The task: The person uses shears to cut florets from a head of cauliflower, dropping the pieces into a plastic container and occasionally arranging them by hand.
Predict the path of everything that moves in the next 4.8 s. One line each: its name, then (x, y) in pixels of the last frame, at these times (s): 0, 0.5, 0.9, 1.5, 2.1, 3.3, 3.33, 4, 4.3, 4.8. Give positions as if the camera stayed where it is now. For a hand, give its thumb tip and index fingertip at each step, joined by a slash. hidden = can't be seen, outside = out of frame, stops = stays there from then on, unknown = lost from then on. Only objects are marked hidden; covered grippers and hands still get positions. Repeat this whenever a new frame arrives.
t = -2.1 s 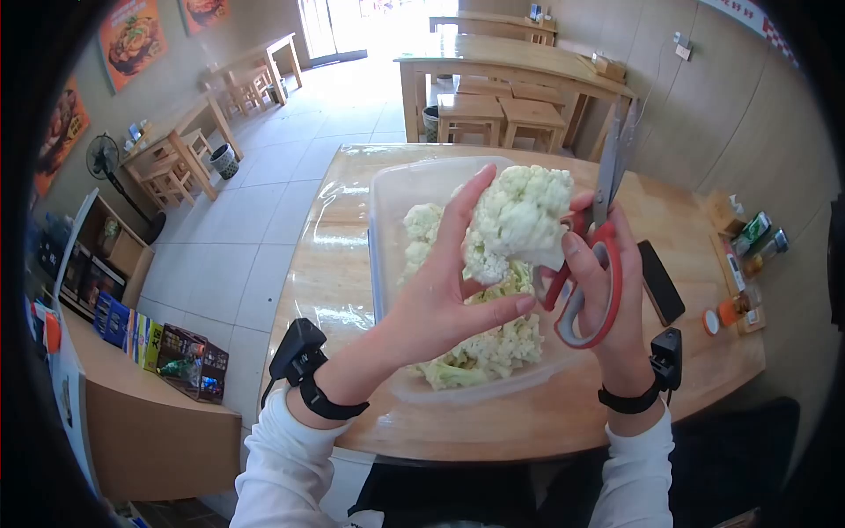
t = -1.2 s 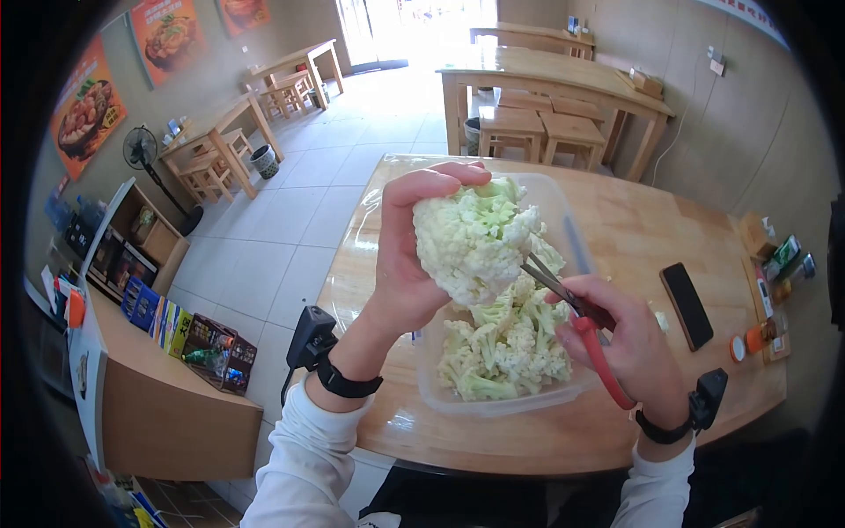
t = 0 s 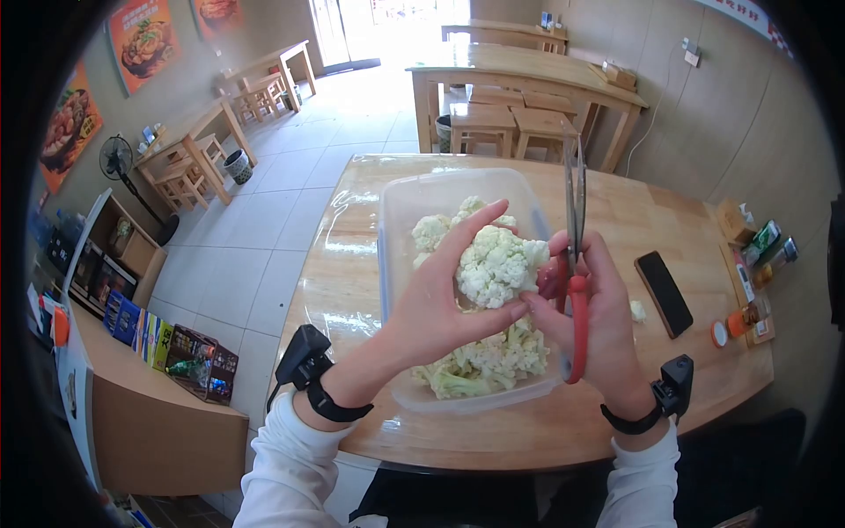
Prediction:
red-handled kitchen shears: (577, 267) (608, 230) (587, 229) (580, 248) (549, 283) (549, 285) (549, 285) (637, 235) (597, 252) (541, 285)
round cauliflower chunk: (499, 267) (450, 245) (476, 280) (476, 282) (417, 254) (435, 263) (435, 263) (458, 269) (455, 264) (477, 286)
long-stemmed cauliflower floret: hidden (569, 222) (549, 219) (518, 235) (430, 171) (447, 178) (446, 176) (565, 217) (533, 334) (533, 334)
left hand: (517, 314)/(512, 216) (483, 260)/(477, 201) (469, 238)/(501, 256) (506, 268)/(515, 256) (414, 221)/(431, 181) (436, 218)/(453, 198) (433, 217)/(450, 198) (499, 281)/(490, 248) (497, 277)/(492, 228) (467, 234)/(491, 233)
right hand: (523, 298)/(546, 251) (588, 249)/(570, 212) (578, 250)/(547, 222) (548, 268)/(547, 208) (529, 321)/(528, 254) (540, 305)/(537, 263) (543, 303)/(540, 262) (591, 255)/(614, 208) (559, 278)/(569, 239) (508, 318)/(513, 272)

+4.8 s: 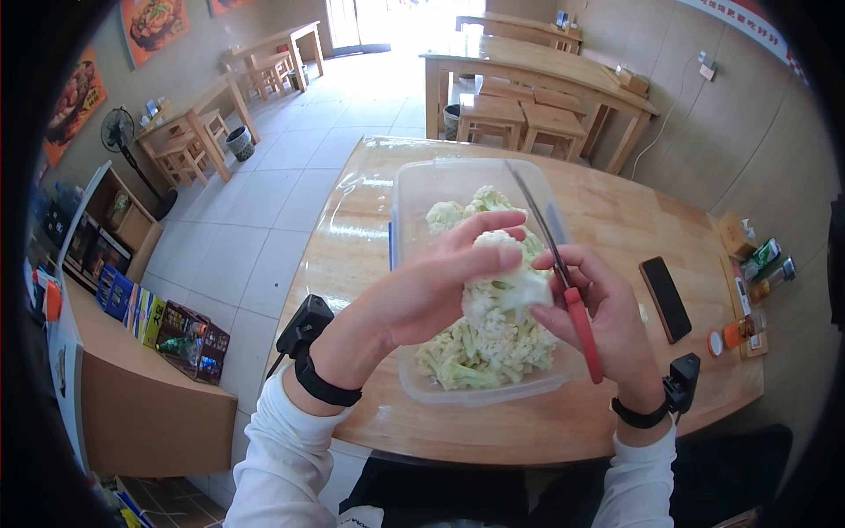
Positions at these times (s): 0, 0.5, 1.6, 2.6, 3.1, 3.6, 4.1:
red-handled kitchen shears: (566, 280) (582, 277) (609, 267) (580, 302) (575, 315) (602, 292) (584, 295)
round cauliflower chunk: (502, 277) (461, 213) (493, 227) (473, 221) (490, 259) (470, 220) (478, 226)
left hand: (499, 223)/(515, 224) (468, 244)/(457, 146) (484, 254)/(480, 175) (496, 257)/(469, 176) (507, 282)/(494, 197) (466, 242)/(474, 200) (495, 261)/(477, 192)
right hand: (531, 312)/(538, 265) (566, 314)/(569, 256) (582, 286)/(585, 262) (562, 332)/(569, 283) (562, 336)/(565, 301) (584, 315)/(588, 286) (569, 334)/(572, 286)

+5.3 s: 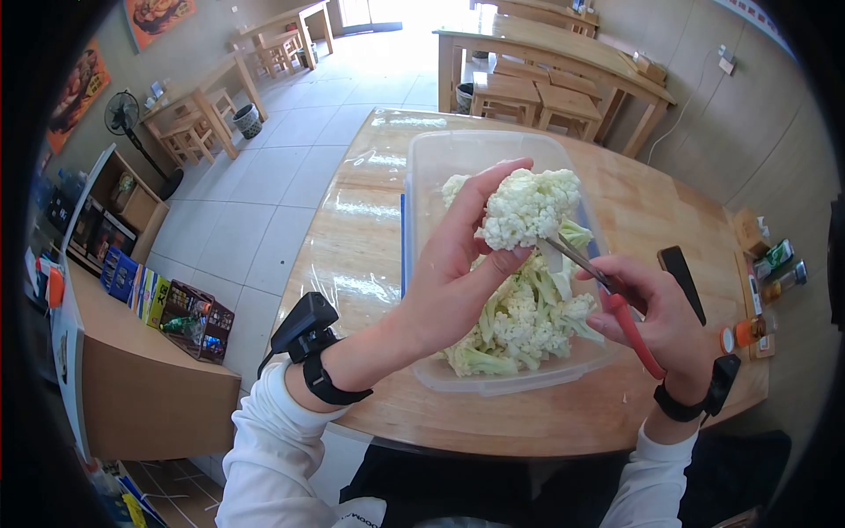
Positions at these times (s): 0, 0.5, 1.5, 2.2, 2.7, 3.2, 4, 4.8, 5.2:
red-handled kitchen shears: (606, 284) (609, 292) (662, 234) (624, 229) (610, 233) (565, 262) (608, 243) (657, 251) (624, 243)
round cauliflower chunk: (528, 209) (526, 208) (578, 271) hidden hidden hidden hidden hidden hidden
small cauliflower floret: hidden hidden hidden hidden hidden hidden (545, 273) (557, 267) (547, 250)
left hand: (535, 245)/(524, 165) (531, 242)/(525, 175) (551, 292)/(570, 252) (467, 275)/(491, 220) (477, 245)/(485, 227) (510, 297)/(510, 252) (553, 304)/(547, 258) (567, 289)/(568, 261) (565, 291)/(574, 278)
right hand: (588, 322)/(586, 272) (595, 315)/(593, 283) (616, 263)/(635, 212) (603, 246)/(609, 209) (583, 252)/(597, 210) (557, 285)/(560, 236) (569, 276)/(584, 212) (598, 281)/(632, 213) (587, 262)/(603, 211)

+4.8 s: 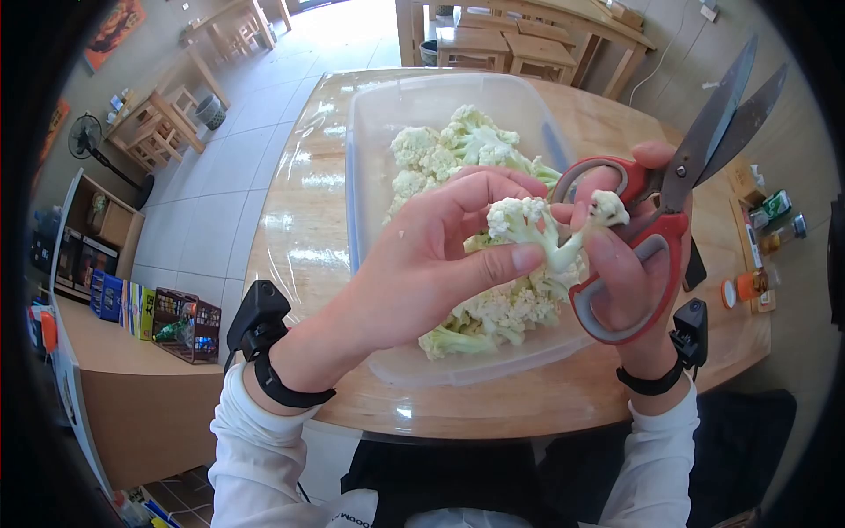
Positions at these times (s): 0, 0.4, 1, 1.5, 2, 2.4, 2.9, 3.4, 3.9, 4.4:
red-handled kitchen shears: (664, 201) (617, 190) (646, 228) (672, 184) (599, 215) (596, 210) (620, 183) (652, 193) (632, 178) (659, 178)
small cauliflower floret: (528, 227) (514, 205) (532, 213) (494, 232) hidden hidden hidden hidden hidden hidden
broad cauliflower chunk: hidden hidden hidden hidden hidden (421, 153) (474, 156) (521, 194) (539, 187) (577, 161)
left hand: (543, 258)/(543, 218) (541, 259)/(553, 239) (531, 265)/(513, 250) (496, 273)/(466, 280) (406, 216)/(399, 172) (423, 204)/(413, 150) (417, 147)/(469, 127) (483, 252)/(498, 141) (486, 230)/(502, 145) (461, 200)/(458, 112)
right hand: (586, 244)/(625, 150) (569, 219)/(585, 150) (569, 248)/(626, 166) (654, 205)/(662, 149) (545, 233)/(567, 159) (547, 232)/(561, 162) (574, 203)/(599, 143) (583, 215)/(632, 145) (579, 212)/(596, 153) (609, 187)/(634, 147)

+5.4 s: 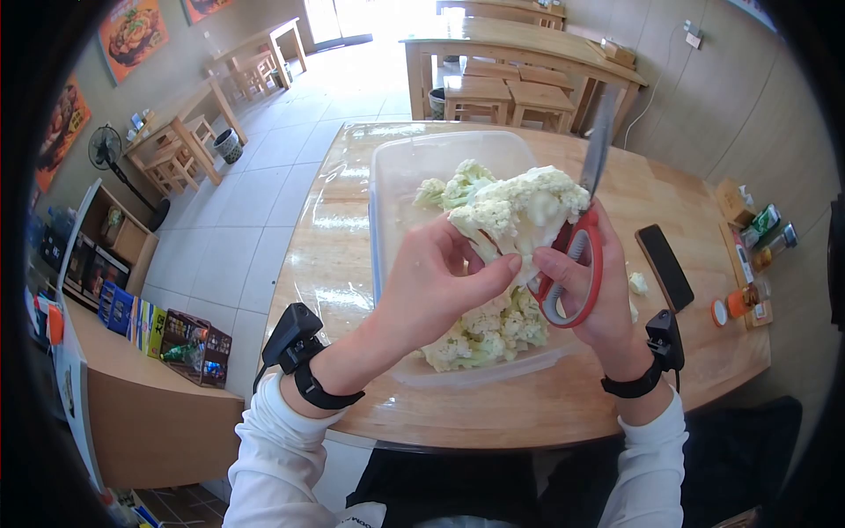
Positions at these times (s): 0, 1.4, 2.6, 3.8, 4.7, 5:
red-handled kitchen shears: (585, 214) (603, 206) (657, 350) (658, 335) (638, 332) (644, 335)
broad cauliflower chunk: (523, 214) (564, 194) hidden hidden hidden hidden
slim cauliflower floret: hidden (491, 225) (645, 278) (635, 265) (624, 274) (665, 299)
left hand: (522, 261)/(513, 235) (493, 245)/(470, 215) (639, 299)/(646, 276) (644, 287)/(630, 278) (623, 290)/(602, 278) (651, 308)/(651, 292)
right hand: (540, 246)/(559, 192) (568, 220)/(570, 202) (643, 378)/(666, 323) (647, 358)/(667, 321) (638, 352)/(637, 323) (641, 354)/(642, 330)

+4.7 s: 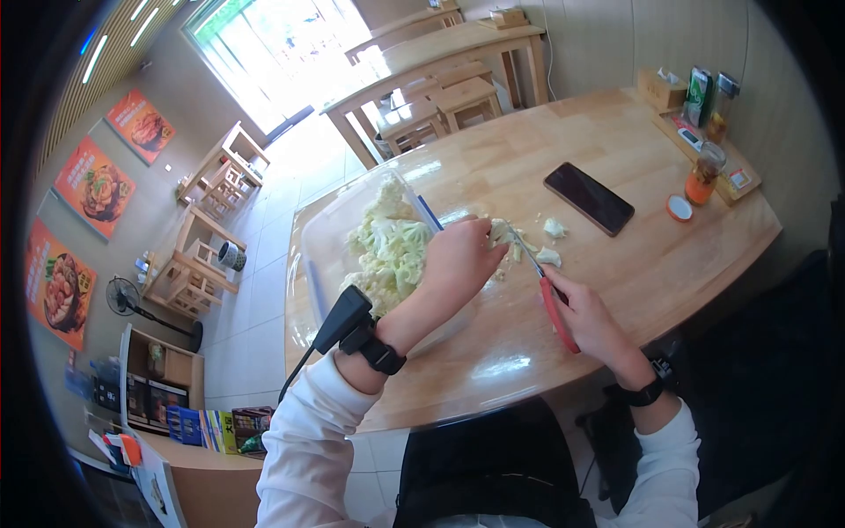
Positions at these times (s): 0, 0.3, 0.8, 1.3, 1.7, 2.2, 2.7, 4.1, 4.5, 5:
red-handled kitchen shears: (541, 275) (557, 274) (576, 279) (555, 304) (588, 255) (537, 196) (476, 192) (527, 297) (521, 296) (543, 276)
slim cauliflower floret: (499, 232) (517, 239) (497, 260) (492, 249) (377, 202) (369, 204) (385, 184) (460, 255) (466, 242) (473, 242)
left hand: (504, 246)/(479, 246) (504, 254)/(497, 240) (495, 279)/(482, 263) (482, 264)/(476, 251) (383, 218)/(366, 221) (361, 231)/(349, 206) (386, 202)/(374, 185) (463, 279)/(442, 245) (472, 272)/(451, 236) (475, 264)/(455, 231)
right hand: (547, 293)/(542, 267) (559, 293)/(558, 269) (582, 301)/(572, 252) (568, 329)/(549, 280) (593, 272)/(587, 244) (539, 217)/(532, 182) (473, 214)/(470, 174) (534, 321)/(521, 273) (524, 323)/(518, 276) (534, 297)/(536, 264)

